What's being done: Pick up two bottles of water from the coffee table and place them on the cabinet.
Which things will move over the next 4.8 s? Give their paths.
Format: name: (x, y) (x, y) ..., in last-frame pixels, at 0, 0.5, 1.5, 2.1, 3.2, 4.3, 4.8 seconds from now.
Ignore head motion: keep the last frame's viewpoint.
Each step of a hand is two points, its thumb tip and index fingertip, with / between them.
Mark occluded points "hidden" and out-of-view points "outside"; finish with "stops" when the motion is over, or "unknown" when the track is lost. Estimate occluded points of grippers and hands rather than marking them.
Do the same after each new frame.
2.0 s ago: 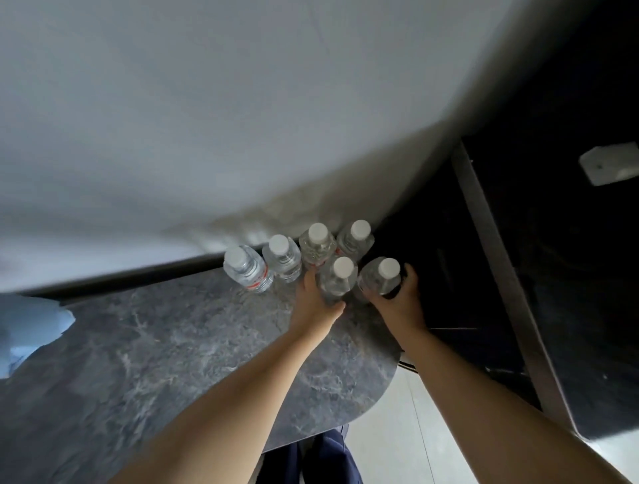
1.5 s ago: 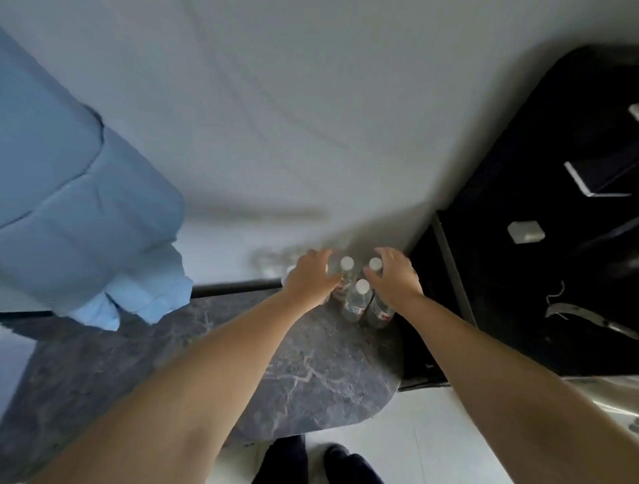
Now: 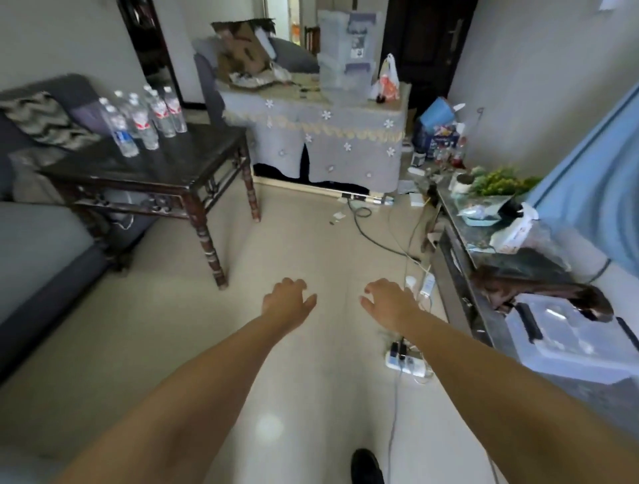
clear water bottle with red label: (163, 115) (163, 115) (163, 115) (163, 115) (159, 113) (195, 104) (253, 106)
clear water bottle with red label: (175, 111) (175, 111) (175, 111) (175, 111) (173, 109) (217, 107) (277, 110)
left hand: (314, 294)/(303, 286) (240, 208)/(234, 210) (220, 129)/(215, 134) (204, 117)/(200, 123) (171, 118)/(156, 124) (201, 108)/(200, 112) (260, 112)/(259, 114)
right hand: (361, 297)/(367, 292) (283, 202)/(287, 202) (247, 128)/(252, 133) (221, 109)/(224, 113) (173, 119)/(171, 116) (212, 112)/(218, 114) (271, 112)/(282, 115)

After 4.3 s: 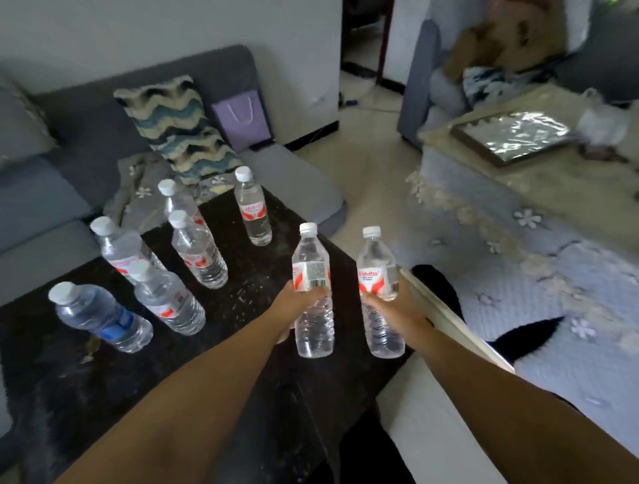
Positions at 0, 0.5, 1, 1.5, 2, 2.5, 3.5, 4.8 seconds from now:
clear water bottle with red label: (313, 291) (504, 401) outside hidden hidden hidden hidden hidden
clear water bottle with red label: (379, 292) (607, 479) outside hidden hidden hidden hidden hidden
left hand: (330, 293)/(327, 289) (519, 418)/(508, 397) outside unknown
right hand: (361, 294)/(379, 285) (569, 452)/(608, 454) outside unknown

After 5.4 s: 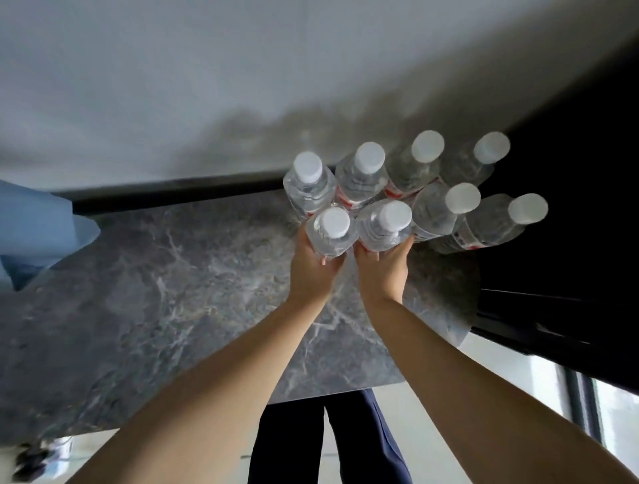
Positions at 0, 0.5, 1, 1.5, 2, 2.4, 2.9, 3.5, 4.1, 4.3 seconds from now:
clear water bottle with red label: (330, 233) (331, 237) (341, 272) (341, 272) hidden hidden hidden hidden hidden hidden
clear water bottle with red label: (383, 226) (384, 228) (402, 261) (402, 261) hidden hidden hidden hidden hidden hidden
left hand: (348, 248)/(322, 222) (345, 262)/(332, 228) (307, 283)/(263, 226) unknown
right hand: (355, 241)/(400, 221) (367, 250)/(412, 227) (385, 257)/(405, 178) outside unknown

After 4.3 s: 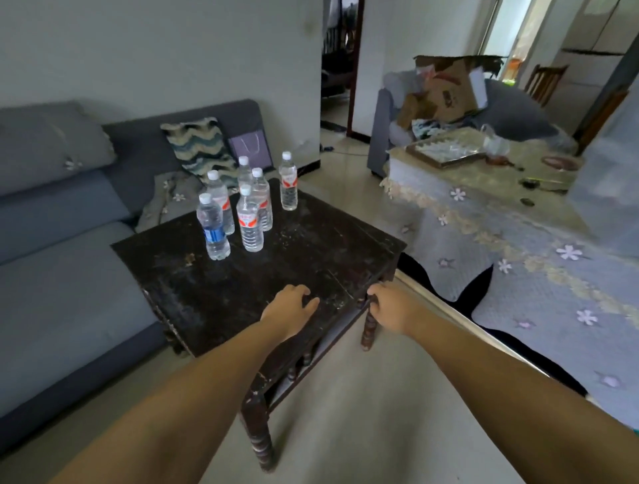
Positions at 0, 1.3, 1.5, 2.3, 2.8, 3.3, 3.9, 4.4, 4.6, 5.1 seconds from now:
water bottle with blue label: (214, 228) (210, 228) (208, 229) (285, 220) (437, 238) (638, 327) outside hidden hidden hidden
clear water bottle with red label: (250, 220) (246, 219) (243, 216) (326, 213) (490, 251) outside outside hidden hidden hidden
left hand: (315, 298)/(305, 292) (227, 229)/(201, 234) (222, 230)/(207, 234) (295, 214)/(288, 213) (453, 238)/(442, 237) outside/(638, 326) outside unknown
right hand: (371, 302)/(369, 294) (238, 233)/(246, 218) (238, 227)/(241, 218) (314, 216)/(322, 213) (473, 248)/(483, 251) outside outside unknown

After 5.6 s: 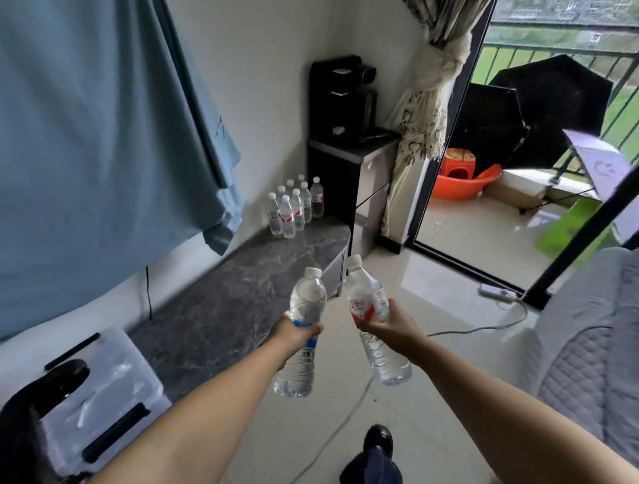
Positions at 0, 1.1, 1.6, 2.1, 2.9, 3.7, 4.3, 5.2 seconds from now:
water bottle with blue label: (302, 332) (321, 199) (318, 198) (318, 213) (319, 213) (319, 213) hidden hidden
clear water bottle with red label: (375, 319) (354, 194) (337, 199) (333, 215) (330, 215) (330, 215) hidden hidden
left hand: (323, 327)/(310, 320) (331, 195)/(319, 197) (326, 201)/(319, 199) (326, 213)/(315, 214) (319, 175)/(308, 171) (278, 179)/(268, 189) (326, 278)/(314, 303) outside
right hand: (352, 322)/(364, 312) (346, 187)/(353, 182) (331, 191)/(337, 188) (327, 209)/(331, 204) (325, 167)/(325, 162) (282, 167)/(271, 169) (303, 247)/(289, 257) outside

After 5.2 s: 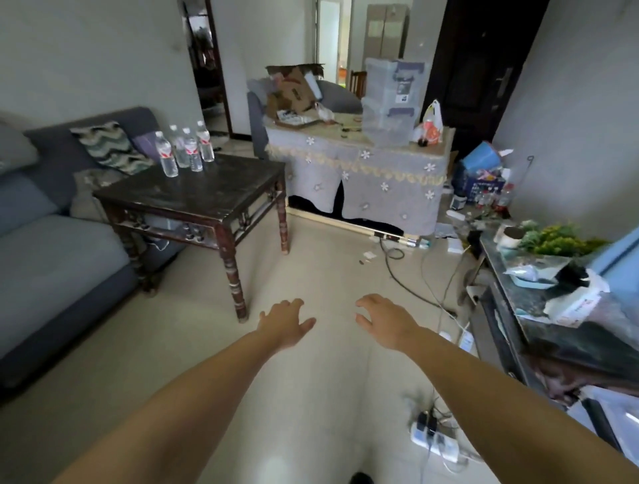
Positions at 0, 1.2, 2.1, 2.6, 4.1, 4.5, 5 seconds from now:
clear water bottle with red label: (193, 151) (193, 151) (193, 151) (193, 151) (221, 142) (268, 140) (353, 151)
clear water bottle with red label: (205, 142) (205, 142) (205, 142) (205, 142) (244, 137) (289, 138) (375, 159)
left hand: (314, 317)/(300, 302) (261, 169)/(253, 171) (236, 146)/(228, 149) (209, 149)/(198, 156) (227, 141)/(219, 145) (274, 141)/(270, 143) (355, 157)/(356, 155)
right hand: (356, 313)/(357, 300) (281, 169)/(283, 171) (253, 146)/(252, 149) (223, 143)/(223, 145) (239, 141)/(243, 138) (285, 142)/(291, 141) (369, 159)/(383, 162)

